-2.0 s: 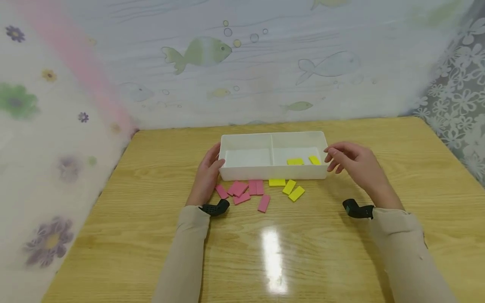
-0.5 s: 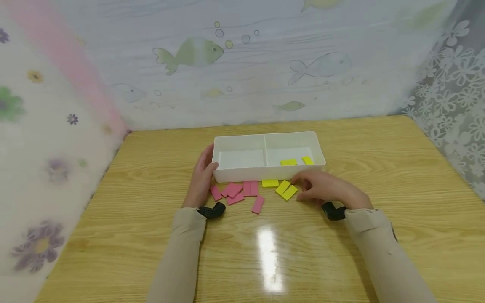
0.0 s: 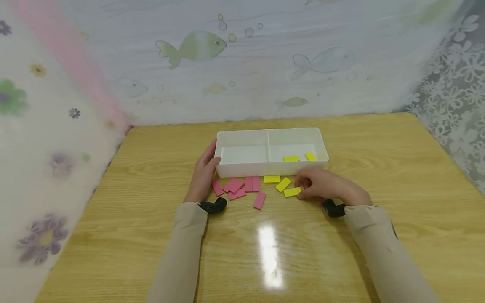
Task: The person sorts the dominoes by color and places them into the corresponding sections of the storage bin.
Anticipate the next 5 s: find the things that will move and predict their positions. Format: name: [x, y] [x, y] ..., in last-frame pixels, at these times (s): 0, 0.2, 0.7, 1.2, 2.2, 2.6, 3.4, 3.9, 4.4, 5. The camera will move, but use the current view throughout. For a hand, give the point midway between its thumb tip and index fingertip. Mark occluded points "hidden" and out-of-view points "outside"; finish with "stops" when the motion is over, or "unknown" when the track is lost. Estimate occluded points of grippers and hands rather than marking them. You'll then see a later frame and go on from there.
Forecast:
yellow domino: [293, 192] [293, 193] [294, 194] [292, 191] [292, 190] [292, 190] [298, 178] [312, 152] [312, 144] [302, 142]
right hand: [294, 192] [296, 193] [297, 194] [301, 192] [296, 192] [295, 189] [294, 172] [311, 146] [313, 139] [305, 141]

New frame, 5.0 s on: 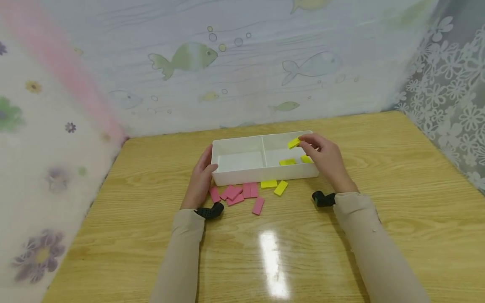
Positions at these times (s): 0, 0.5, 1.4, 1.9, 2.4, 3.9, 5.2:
yellow domino: [295, 143] [295, 138] [295, 146] [296, 148] [297, 154] [300, 160] [300, 160]
right hand: [297, 142] [299, 139] [297, 144] [298, 144] [300, 144] [296, 144] [281, 176]

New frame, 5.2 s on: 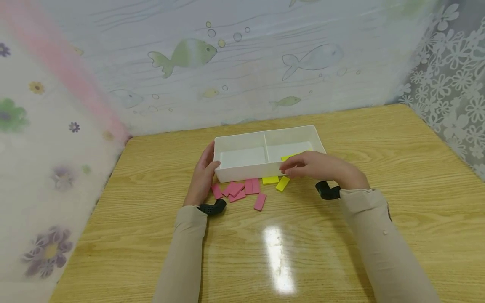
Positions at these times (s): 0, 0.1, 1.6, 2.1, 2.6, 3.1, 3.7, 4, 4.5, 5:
yellow domino: [283, 183] [283, 183] [279, 191] [277, 193] [275, 186] [272, 179] [273, 184] [277, 179] [283, 174] [283, 175]
right hand: [281, 172] [281, 173] [275, 193] [278, 194] [275, 187] [271, 179] [269, 185] [274, 181] [280, 178] [283, 174]

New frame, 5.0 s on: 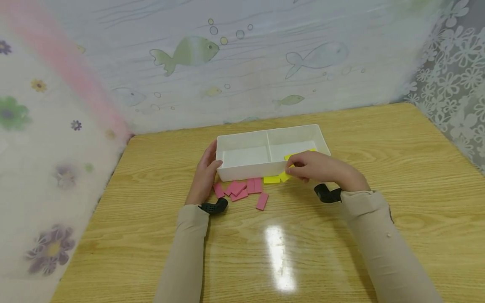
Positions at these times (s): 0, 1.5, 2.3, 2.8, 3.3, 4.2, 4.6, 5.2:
yellow domino: [286, 175] [288, 155] [292, 148] [292, 146] [293, 142] [280, 152] stops
right hand: [286, 174] [290, 152] [295, 147] [295, 145] [293, 145] [291, 145] [291, 143] [287, 146]

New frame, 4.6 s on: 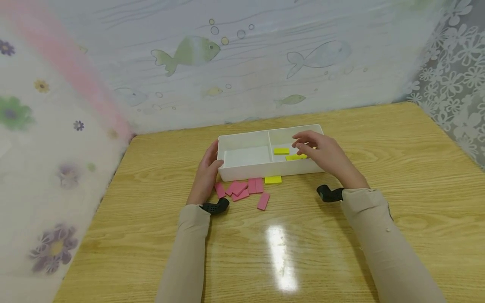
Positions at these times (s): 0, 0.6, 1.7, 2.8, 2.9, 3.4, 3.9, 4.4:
yellow domino: [273, 179] [273, 179] [273, 179] [272, 181] [272, 183] [275, 188] [272, 193] [274, 194]
right hand: [292, 143] [288, 146] [279, 172] [275, 183] [275, 183] [273, 185] [270, 194] [272, 195]

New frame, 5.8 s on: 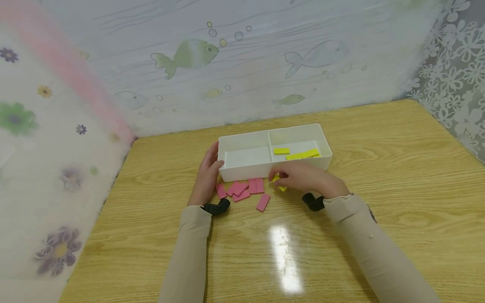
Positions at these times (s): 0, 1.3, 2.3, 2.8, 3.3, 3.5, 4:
yellow domino: [279, 183] [285, 160] [294, 144] [298, 143] [296, 140] [295, 139] [290, 140]
right hand: [271, 183] [278, 159] [290, 145] stops

